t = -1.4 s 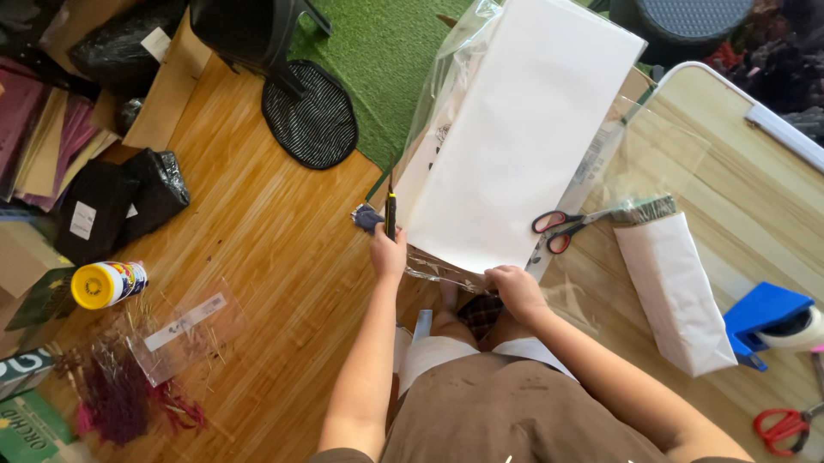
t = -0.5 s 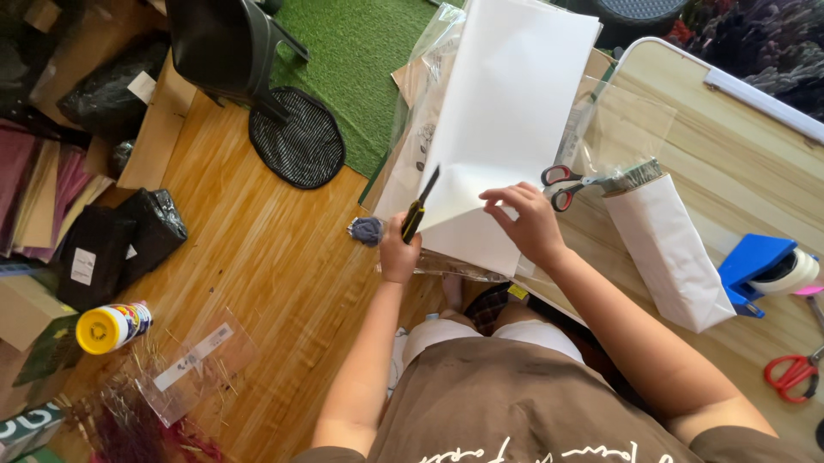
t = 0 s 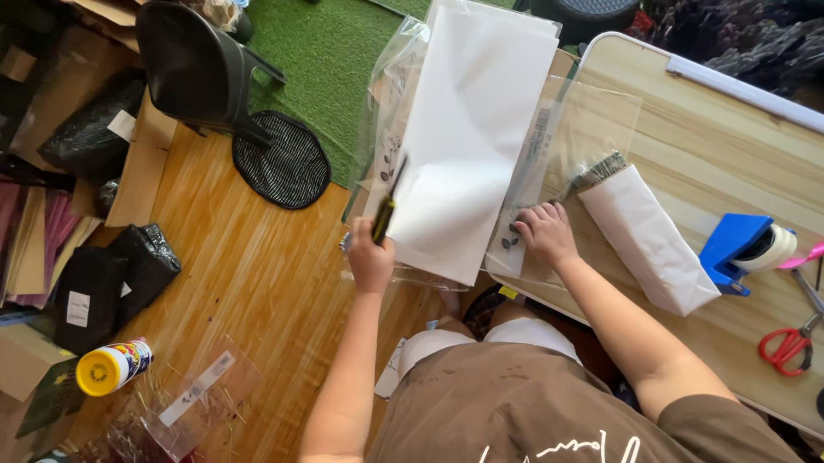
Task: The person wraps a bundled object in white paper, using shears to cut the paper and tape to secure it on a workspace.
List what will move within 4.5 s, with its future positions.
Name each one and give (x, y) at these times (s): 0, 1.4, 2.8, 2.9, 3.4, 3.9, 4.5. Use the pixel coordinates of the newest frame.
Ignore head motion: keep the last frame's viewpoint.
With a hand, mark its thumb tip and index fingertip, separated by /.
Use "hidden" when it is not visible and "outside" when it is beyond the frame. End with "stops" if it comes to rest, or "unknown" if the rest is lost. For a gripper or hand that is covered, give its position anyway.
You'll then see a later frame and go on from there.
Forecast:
yellow and black utility knife: (385, 213) (346, 105) (387, 280) (388, 286) (405, 288) (398, 271) (405, 260)
white wrapping paper sheet: (471, 144) (431, 106) (458, 171) (459, 170) (469, 169) (495, 167) (489, 166)
black and red handled scissors: (534, 221) (557, 218) stops
left hand: (385, 243)/(379, 230) (352, 167)/(342, 140) (375, 300)/(371, 288) (378, 301)/(374, 291) (398, 290)/(394, 291) (413, 280)/(391, 275) (404, 274)/(392, 264)
right hand: (510, 228)/(517, 220) (439, 257)/(405, 237) (502, 206)/(512, 186) (512, 207)/(520, 183) (475, 201)/(477, 203) (514, 239)/(519, 232) (506, 221)/(510, 214)

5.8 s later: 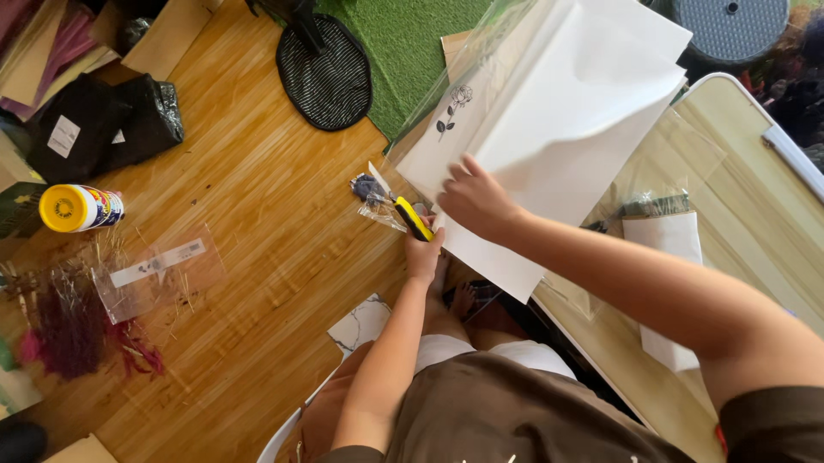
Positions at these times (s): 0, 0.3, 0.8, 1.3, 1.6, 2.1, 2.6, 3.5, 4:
yellow and black utility knife: (411, 216) (398, 225) (398, 221) (383, 283) (391, 261) (393, 251) (389, 247) (402, 214) (438, 172)
left hand: (447, 230)/(430, 227) (438, 232)/(420, 235) (425, 245)/(400, 233) (388, 302)/(371, 290) (397, 278)/(380, 268) (400, 268)/(380, 258) (396, 264)/(377, 256) (406, 233)/(387, 223) (437, 194)/(419, 183)
right hand: (453, 209)/(455, 214) (419, 192)/(422, 198) (492, 272)/(466, 242) (490, 266)/(465, 240) (489, 270)/(464, 241) (492, 241)/(512, 172) stops

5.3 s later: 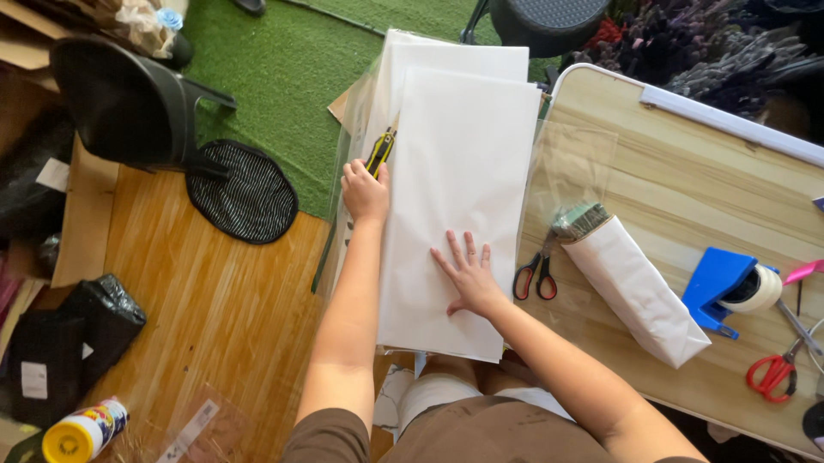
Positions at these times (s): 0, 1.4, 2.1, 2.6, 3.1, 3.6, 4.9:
yellow and black utility knife: (381, 150) (359, 255) (427, 283) stops
white wrapping paper sheet: (457, 212) (460, 204) (546, 184) (487, 209) (494, 234) (491, 249) (491, 249)
white paper-wrapped bundle: (633, 286) (633, 286) (633, 286) (638, 277) (690, 274) (779, 298) (600, 255)
clear cellophane sheet: (566, 186) (566, 186) (566, 186) (566, 186) (566, 186) (605, 156) (450, 206)
left hand: (386, 167)/(365, 166) (358, 262)/(355, 242) (478, 265)/(500, 251) (467, 274)/(437, 252) (453, 286)/(423, 268) (675, 244)/(678, 207) (486, 233)/(477, 222)
right hand: (453, 323)/(433, 257) (494, 317)/(497, 316) (634, 338)/(636, 342) (644, 327)/(679, 282) (707, 338)/(745, 299) (784, 378)/outside (633, 321)/(645, 278)

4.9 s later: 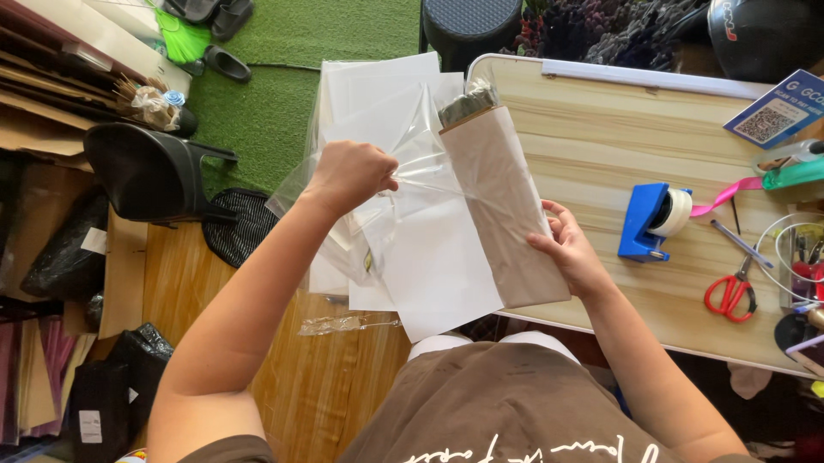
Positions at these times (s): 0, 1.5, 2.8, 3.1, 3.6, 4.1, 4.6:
white paper-wrapped bundle: (502, 199) (510, 249) (532, 247) (572, 225) (528, 230) (519, 238) (543, 237)
clear cellophane sheet: (380, 186) (388, 149) (446, 135) (336, 182) (263, 79) stops
left hand: (392, 194)/(382, 185) (440, 223)/(441, 234) (432, 227)/(435, 236) (261, 214)/(269, 203) (364, 237)/(342, 221) (494, 233)/(485, 204) (446, 219)/(440, 199)
right hand: (529, 245)/(542, 211) (529, 260)/(511, 278) (558, 248)/(534, 266) (603, 231)/(579, 250) (548, 257)/(545, 251) (537, 259)/(519, 266) (588, 261)/(544, 265)

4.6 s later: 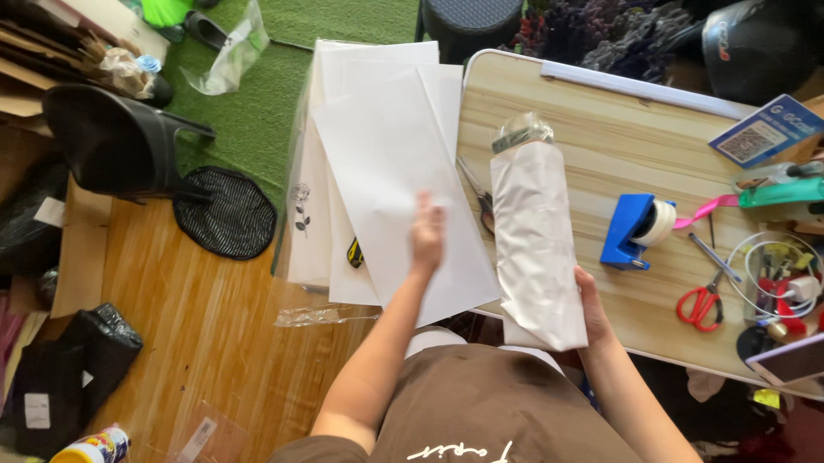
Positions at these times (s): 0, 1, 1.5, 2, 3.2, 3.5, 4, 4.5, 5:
white wrapping paper sheet: (403, 197) (472, 209) (550, 245) (556, 246) (549, 258) (570, 261) (590, 231) (577, 199) (564, 198)
white paper-wrapped bundle: (536, 237) (644, 216) (591, 181) (577, 173) (587, 164) stops
left hand: (439, 212)/(433, 191) (435, 216)/(425, 204) (496, 238)/(489, 223) (506, 245)/(493, 229) (478, 314)/(492, 309) (480, 282)/(497, 281) (550, 203)/(535, 190) (585, 233)/(584, 193) (587, 230)/(581, 187)
right hand: (579, 263)/(534, 265) (628, 279)/(642, 248) (593, 217)/(578, 215) (571, 199)/(568, 192) (583, 349)/(571, 329) (605, 329)/(608, 315) (614, 224)/(617, 225) (602, 238)/(619, 205) (566, 252)/(567, 243)

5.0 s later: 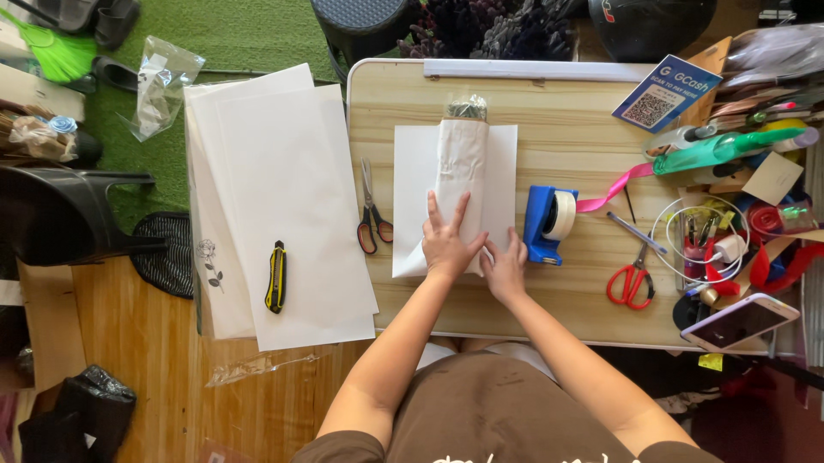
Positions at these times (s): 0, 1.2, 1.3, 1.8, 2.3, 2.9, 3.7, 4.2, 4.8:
white wrapping paper sheet: (451, 216) (450, 231) (451, 233) (454, 254) (461, 277) (460, 247) (458, 228) stops
left hand: (488, 239)/(469, 198) (411, 277)/(421, 249) (412, 277)/(420, 251) (428, 313)/(430, 271) (419, 374)/(430, 362) (423, 217)/(420, 214) (495, 261)/(483, 228) stops
right hand: (481, 258)/(483, 247) (438, 188)/(485, 134) (439, 189)/(486, 137) (473, 255)/(504, 193) (504, 372)/(496, 365) (503, 215)/(508, 210) (463, 206)/(476, 190) (487, 294)/(493, 267) (498, 272)/(489, 255)

